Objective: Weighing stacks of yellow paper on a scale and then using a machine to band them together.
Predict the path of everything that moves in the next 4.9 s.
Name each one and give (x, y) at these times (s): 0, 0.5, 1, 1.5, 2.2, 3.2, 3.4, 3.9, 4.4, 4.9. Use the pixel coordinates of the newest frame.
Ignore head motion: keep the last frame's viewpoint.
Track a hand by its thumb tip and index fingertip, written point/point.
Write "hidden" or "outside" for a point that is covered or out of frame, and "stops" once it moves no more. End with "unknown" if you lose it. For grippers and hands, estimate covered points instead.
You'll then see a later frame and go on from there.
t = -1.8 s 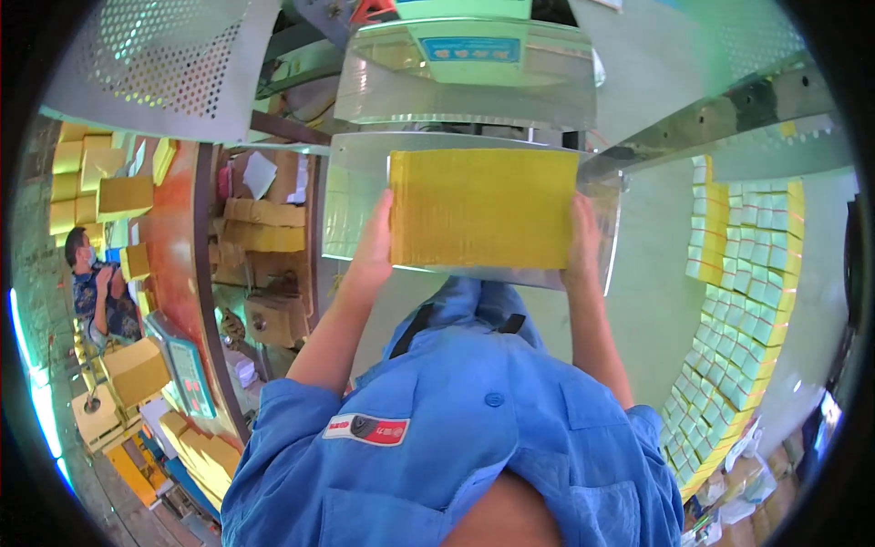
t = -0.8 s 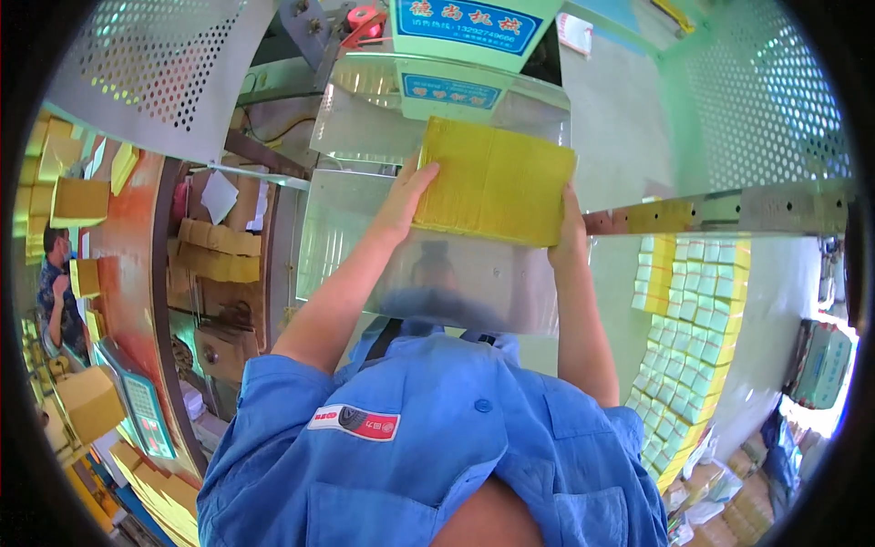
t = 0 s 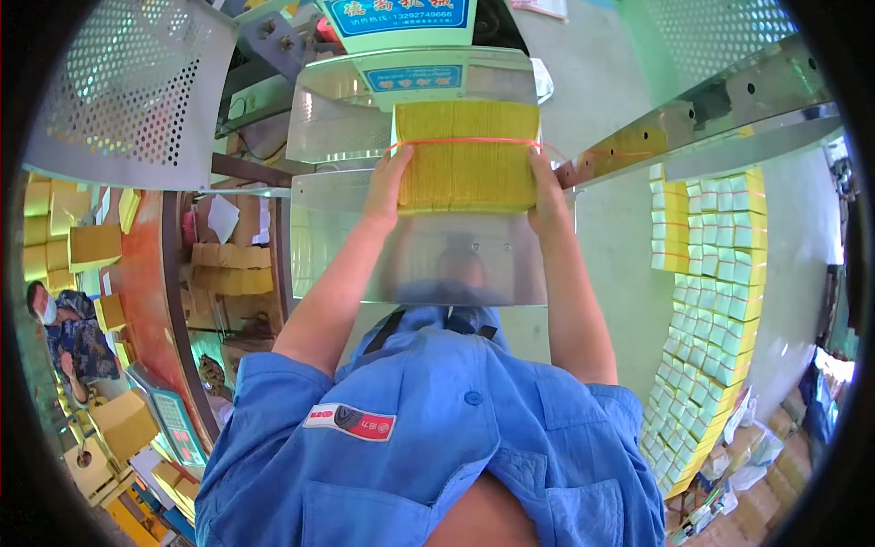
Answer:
stack of yellow paper: (465, 157) (473, 160) (436, 194) (422, 218) (426, 225) (430, 227) (434, 232) (524, 318) (663, 403) (715, 337)
left hand: (404, 151)/(410, 143) (418, 149)/(430, 147) (358, 196)/(381, 190) (344, 213)/(348, 208) (348, 211)/(373, 206) (351, 216)/(374, 211) (315, 207)/(345, 205) (401, 261)/(417, 260) (641, 336)/(635, 342) (687, 295)/(682, 307)
right hand: (536, 150)/(527, 147) (532, 154)/(518, 150) (514, 187)/(493, 183) (511, 214)/(511, 201) (493, 266)/(495, 247) (498, 273)/(501, 273) (510, 239)/(505, 229) (538, 290)/(540, 273) (656, 401)/(655, 386) (705, 348)/(697, 342)

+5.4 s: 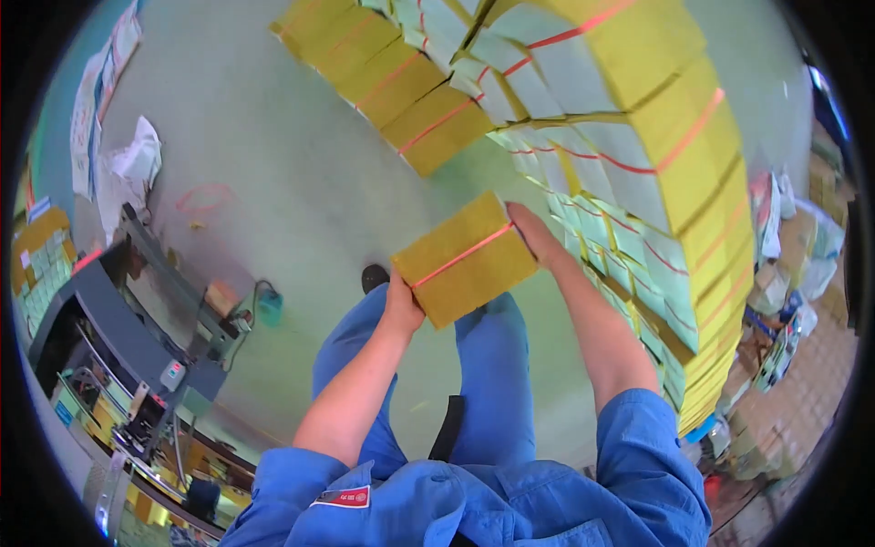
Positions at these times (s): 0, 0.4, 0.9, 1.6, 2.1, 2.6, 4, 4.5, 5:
stack of yellow paper: (465, 260) (480, 190) (482, 174) (448, 190) hidden hidden hidden hidden hidden
left hand: (402, 255)/(427, 248) (415, 230)/(424, 238) (436, 204)/(443, 208) (277, 433)/(280, 431) (407, 483)/(410, 472) (423, 503)/(429, 492) (247, 528)/(248, 522) (219, 523)/(219, 518) (241, 521)/(242, 517)
right hand: (512, 203)/(499, 202) (521, 187)/(524, 180) (486, 199)/(487, 202) (455, 404)/(454, 377) (314, 369)/(299, 357) (316, 414)/(312, 405) (206, 516)/(209, 514) (200, 518)/(203, 515) (159, 432)/(155, 421)

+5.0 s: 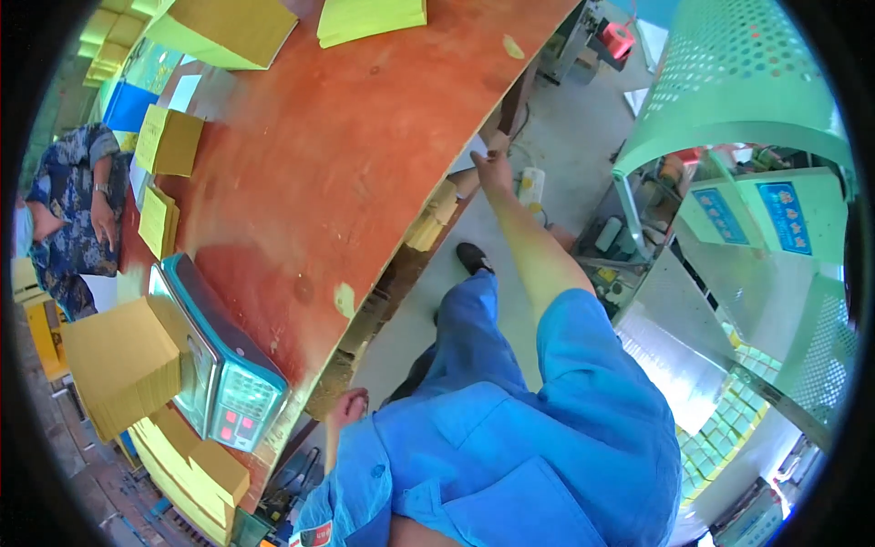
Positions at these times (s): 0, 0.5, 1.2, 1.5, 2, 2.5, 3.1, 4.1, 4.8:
stack of yellow paper: (226, 30) (226, 30) (226, 30) (226, 30) (226, 30) (226, 30) (221, 124) (572, 406) (695, 374)
white paper sheet: (469, 153) (476, 186) (493, 279) (320, 260) outside outside (164, 135) (527, 423) (633, 416)
left hand: (358, 399)/(361, 391) (387, 402)/(390, 395) (409, 341)/(408, 312) (279, 289)/(284, 295) (146, 25)/(148, 35) outside (169, 120)/(165, 93) (533, 413)/(552, 355) (648, 355)/(648, 330)
right hand: (474, 156)/(492, 153) (479, 158)/(489, 149) (516, 311)/(515, 327) (413, 297)/(401, 296) outside outside (263, 85)/(261, 95) (625, 395)/(614, 373) (713, 394)/(716, 376)

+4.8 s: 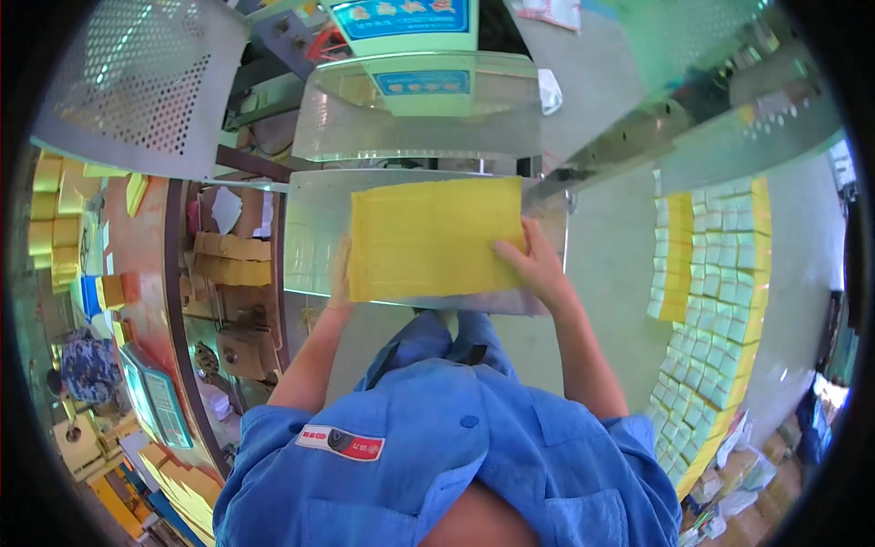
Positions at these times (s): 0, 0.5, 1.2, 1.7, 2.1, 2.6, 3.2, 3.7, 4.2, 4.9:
stack of yellow paper: (436, 239) (351, 257) (354, 249) (440, 220) (438, 220) (449, 222) (445, 221) (454, 213) (458, 165) (478, 164)
white paper sheet: (224, 298) (277, 279) hidden hidden hidden hidden hidden hidden hidden hidden
left hand: (367, 256)/(369, 234) (292, 294)/(279, 263) (302, 278)/(297, 255) (344, 214)/(365, 208) (353, 216)/(374, 211) (360, 215)/(383, 211) (355, 212)/(381, 214) (377, 209)/(401, 198) (397, 156)/(408, 142) (427, 154)/(417, 143)
right hand: (502, 245)/(511, 223) (427, 262)/(422, 234) (401, 269)/(425, 236) (532, 221)/(523, 209) (521, 217)/(512, 204) (541, 216)/(529, 205) (537, 218)/(518, 215) (537, 218)/(521, 205) (534, 172)/(520, 163) (544, 171)/(528, 160)

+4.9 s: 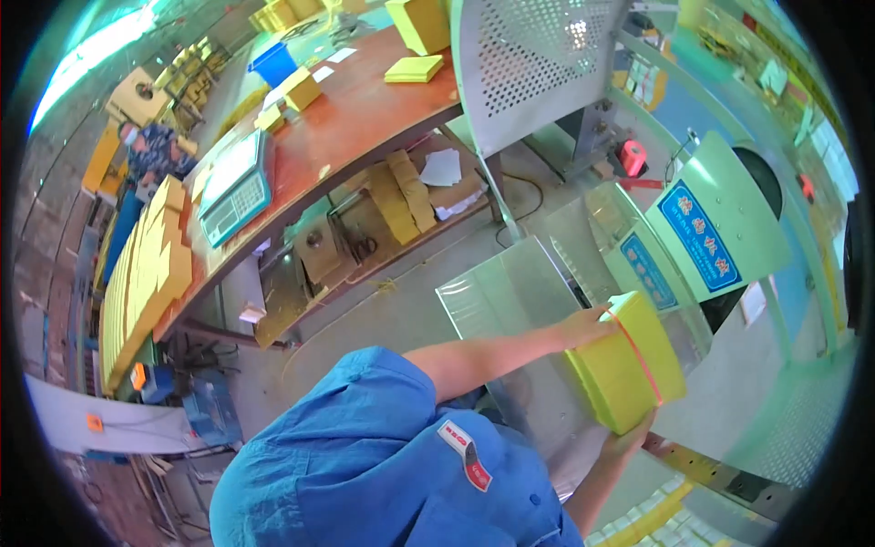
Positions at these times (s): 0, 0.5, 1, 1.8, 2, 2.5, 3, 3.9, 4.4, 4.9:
stack of yellow paper: (628, 362) (629, 365) (570, 371) (581, 377) (558, 399) (549, 403) (536, 389) outside outside outside
left hand: (615, 326)/(611, 305) (612, 328)/(614, 334) (516, 303)/(527, 308) (534, 295)/(549, 304) (523, 304)/(543, 307) (502, 348)/(527, 329) (515, 309)/(527, 307) outside outside outside
right hand: (653, 408)/(652, 390) (649, 400)/(646, 387) (598, 408)/(607, 392) (627, 427)/(632, 404) (596, 444)/(608, 425) (582, 417)/(605, 406) (580, 422)/(588, 405) outside outside outside

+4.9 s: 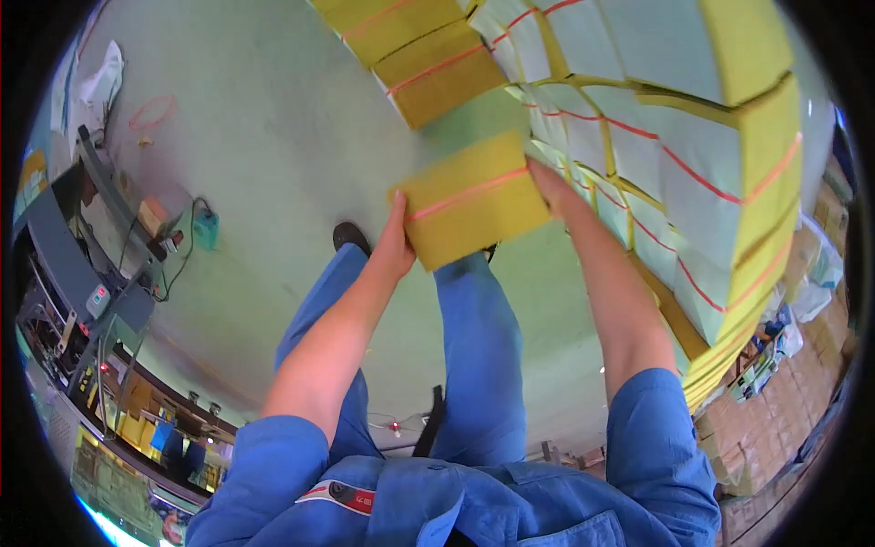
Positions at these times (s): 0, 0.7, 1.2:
stack of yellow paper: (469, 201) (497, 149) (479, 132)
left hand: (400, 194)/(425, 195) (438, 156)/(438, 169) (263, 302)/(254, 294)
right hand: (519, 155)/(501, 165) (516, 165)/(505, 170) (467, 323)/(466, 306)

